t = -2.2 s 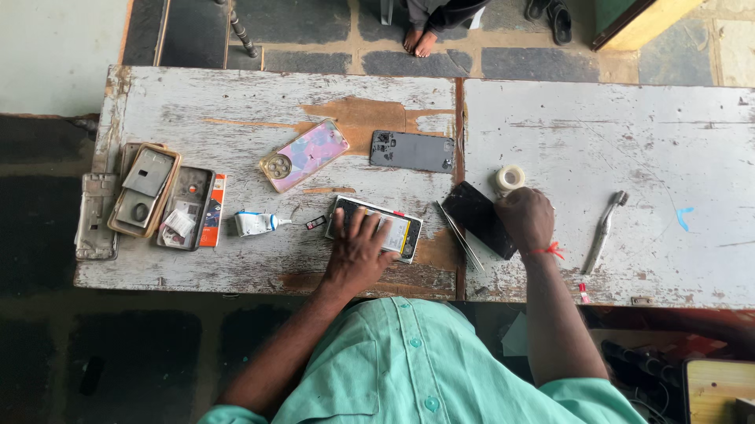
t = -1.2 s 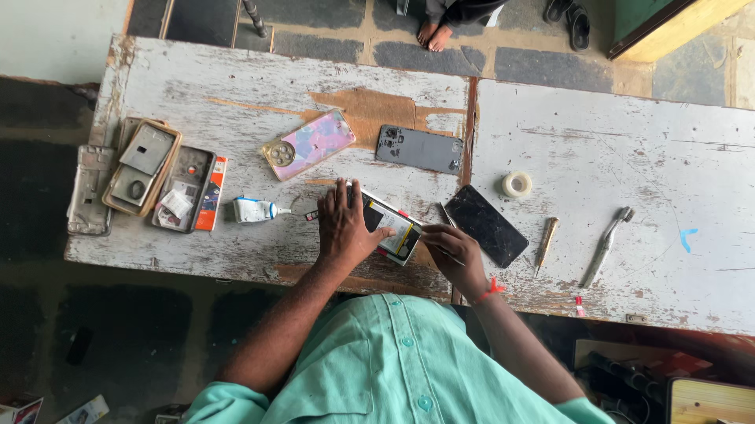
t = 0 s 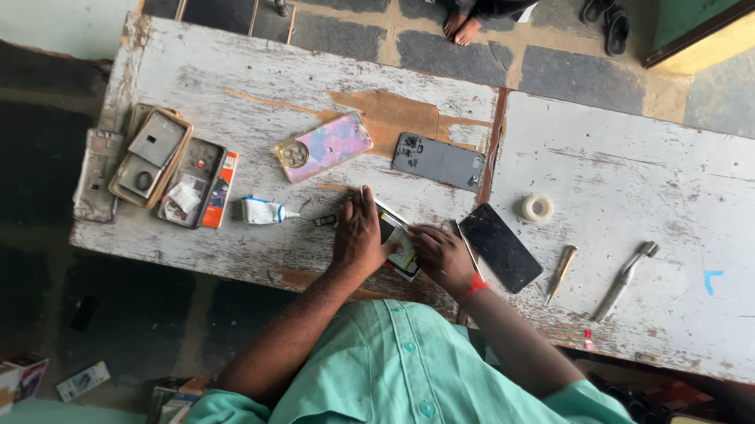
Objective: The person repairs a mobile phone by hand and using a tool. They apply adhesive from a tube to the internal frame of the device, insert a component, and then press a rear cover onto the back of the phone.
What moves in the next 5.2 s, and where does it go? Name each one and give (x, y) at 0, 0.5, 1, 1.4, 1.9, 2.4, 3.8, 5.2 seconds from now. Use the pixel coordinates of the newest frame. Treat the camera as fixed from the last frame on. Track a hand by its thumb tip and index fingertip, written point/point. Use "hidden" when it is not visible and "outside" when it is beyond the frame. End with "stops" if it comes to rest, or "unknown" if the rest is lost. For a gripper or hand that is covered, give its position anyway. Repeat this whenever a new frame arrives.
flat metal pry tool: (422, 243) (426, 242) (422, 242) (404, 229) (418, 238) (432, 247) (448, 271) (454, 271)
white toothbrush: (623, 281) (623, 281) (623, 281) (623, 281) (623, 281) (623, 281) (623, 281) (529, 265)
left hand: (400, 247)/(363, 187) (397, 245)/(360, 186) (396, 243)/(359, 187) (392, 241)/(357, 186) (394, 242)/(360, 187) (396, 249)/(360, 191) (420, 233)/(416, 229) (411, 224)/(412, 220)
right hand: (423, 258)/(414, 238) (418, 246)/(410, 234) (411, 252)/(405, 234) (401, 243)/(394, 223) (393, 235)/(387, 215) (424, 253)/(416, 237) (449, 294)/(453, 283) (520, 275)/(526, 263)

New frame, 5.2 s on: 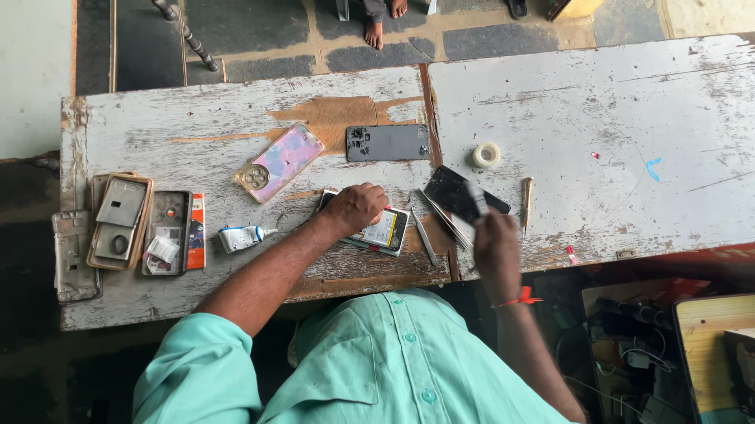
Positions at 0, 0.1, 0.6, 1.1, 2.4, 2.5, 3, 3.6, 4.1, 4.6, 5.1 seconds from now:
flat metal pry tool: (423, 237) (423, 237) (423, 237) (423, 237) (412, 268) (409, 259) (393, 244) stops
white toothbrush: (481, 207) (507, 201) (440, 227) hidden (535, 201) stops
left hand: (376, 212)/(375, 207) (377, 207)/(376, 208) (344, 206)/(334, 185) (355, 248)/(369, 195) (374, 219)/(374, 181) (372, 220)/(377, 185) (370, 220)/(378, 189) (368, 221)/(374, 187) (369, 222)/(378, 189) stops
right hand: (481, 221)/(483, 210) (503, 215)/(507, 211) (440, 237)/(436, 218) (493, 204)/(493, 192) (405, 257)/(401, 246) (399, 251)/(398, 241) (389, 239)/(388, 224) (389, 239)/(386, 226) (387, 246)/(387, 221) (388, 236)/(383, 222) (389, 230)/(386, 219)

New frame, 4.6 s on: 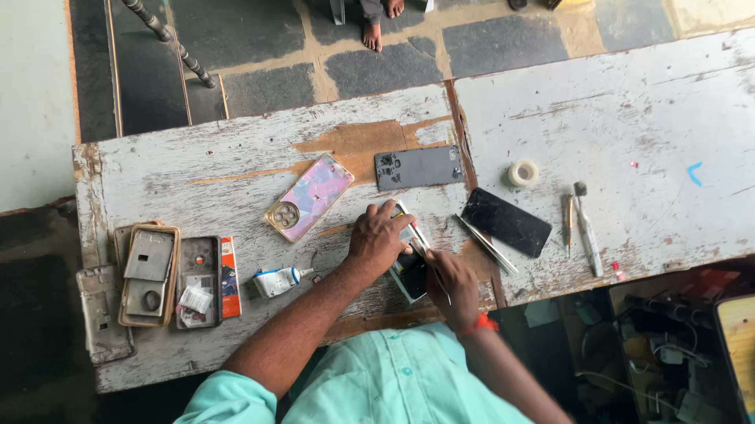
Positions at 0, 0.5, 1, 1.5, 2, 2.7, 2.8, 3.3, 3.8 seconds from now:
flat metal pry tool: (439, 278) (444, 278) (436, 269) (427, 258) (419, 243) (415, 238) (418, 222) (461, 249) hidden
left hand: (408, 255)/(412, 221) (409, 250)/(415, 217) (403, 249)/(407, 205) (397, 244)/(389, 188) (382, 234)/(388, 186) (385, 234)/(390, 188) (386, 235)/(390, 182) (406, 224)/(411, 222) (407, 213)/(414, 211)
right hand: (430, 265)/(425, 253) (433, 261)/(430, 252) (429, 259)/(421, 242) (420, 252)/(415, 236) (415, 244)/(412, 222) (396, 235)/(398, 216) (406, 218)/(403, 212) (463, 273)/(463, 261) (418, 232)/(420, 228)

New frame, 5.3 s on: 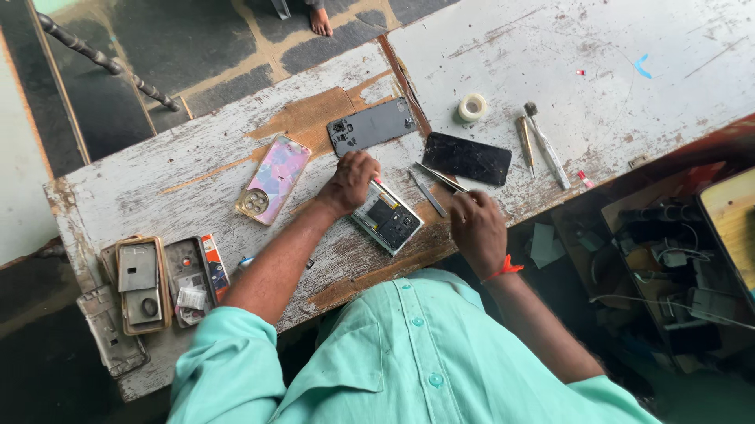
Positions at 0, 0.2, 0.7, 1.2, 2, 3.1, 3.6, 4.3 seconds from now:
left hand: (367, 170)/(372, 174) (333, 156)/(330, 158) (376, 193)/(372, 192) (377, 190)/(373, 194) (359, 182)/(360, 166) (364, 188)/(366, 179) (368, 178)/(365, 182) (349, 207)/(337, 195)
right hand: (451, 209)/(456, 198) (457, 198)/(462, 191) (458, 202)/(460, 197) (460, 207)/(463, 203) (456, 204)/(455, 197) (437, 213)/(439, 206) (434, 213)/(436, 209) (542, 156)/(537, 152)

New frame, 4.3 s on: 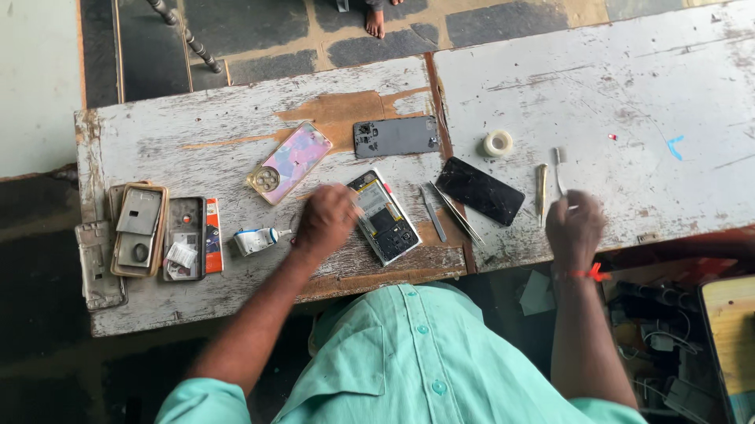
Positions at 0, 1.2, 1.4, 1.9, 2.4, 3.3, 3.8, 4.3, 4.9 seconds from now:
opened phone with exposed battery: (381, 217) (380, 219) (378, 218) (383, 219) (369, 222) (364, 236) (362, 236) (349, 228) (346, 227)
white toothbrush: (562, 188) (408, 191) (486, 160) (550, 191) stops
white and blue adhesive tube: (257, 240) (257, 240) (257, 240) (257, 240) (257, 240) (257, 240) (245, 230) (305, 266) (318, 265)
left hand: (360, 210)/(352, 195) (393, 239)/(391, 212) (384, 225)/(379, 205) (367, 245)/(404, 206) (384, 245)/(350, 201) (335, 244)/(316, 215) (251, 241)/(233, 216) (318, 263)/(312, 250) (331, 264)/(321, 249)
right hand: (559, 203)/(554, 197) (404, 193)/(393, 179) (483, 182)/(485, 159) (509, 193)/(505, 187) (458, 220)/(472, 235) (427, 256)/(419, 244) (402, 255)/(404, 231) (396, 251)/(386, 241) (391, 237)/(385, 232)

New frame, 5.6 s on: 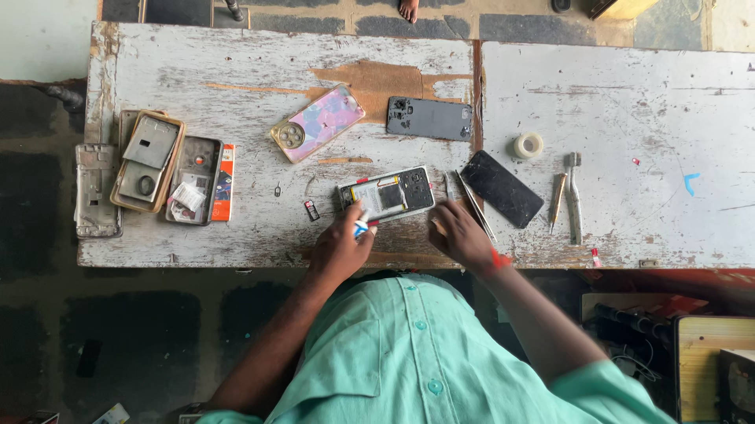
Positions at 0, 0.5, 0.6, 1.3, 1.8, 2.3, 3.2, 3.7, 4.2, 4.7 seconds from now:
opened phone with exposed battery: (387, 197) (387, 197) (387, 197) (387, 197) (387, 197) (394, 199) (413, 196) (406, 199) stops
white and blue adhesive tube: (360, 228) (411, 229) (420, 233) (421, 236) (432, 230) (418, 219) stops
left hand: (371, 229)/(358, 204) (399, 245)/(392, 229) (416, 268)/(405, 236) (420, 215)/(419, 208) (402, 203)/(404, 193) (390, 180)/(385, 177) (372, 146)/(366, 149) (404, 174)/(401, 175) (401, 167)/(400, 170) (404, 170)/(402, 167)
right hand: (428, 227)/(431, 217) (433, 232)/(427, 208) (439, 224)/(439, 205) (435, 226)/(430, 209) (432, 229)/(426, 217) (424, 232)/(421, 224) (422, 232)/(424, 224) (420, 233)/(422, 224) stops

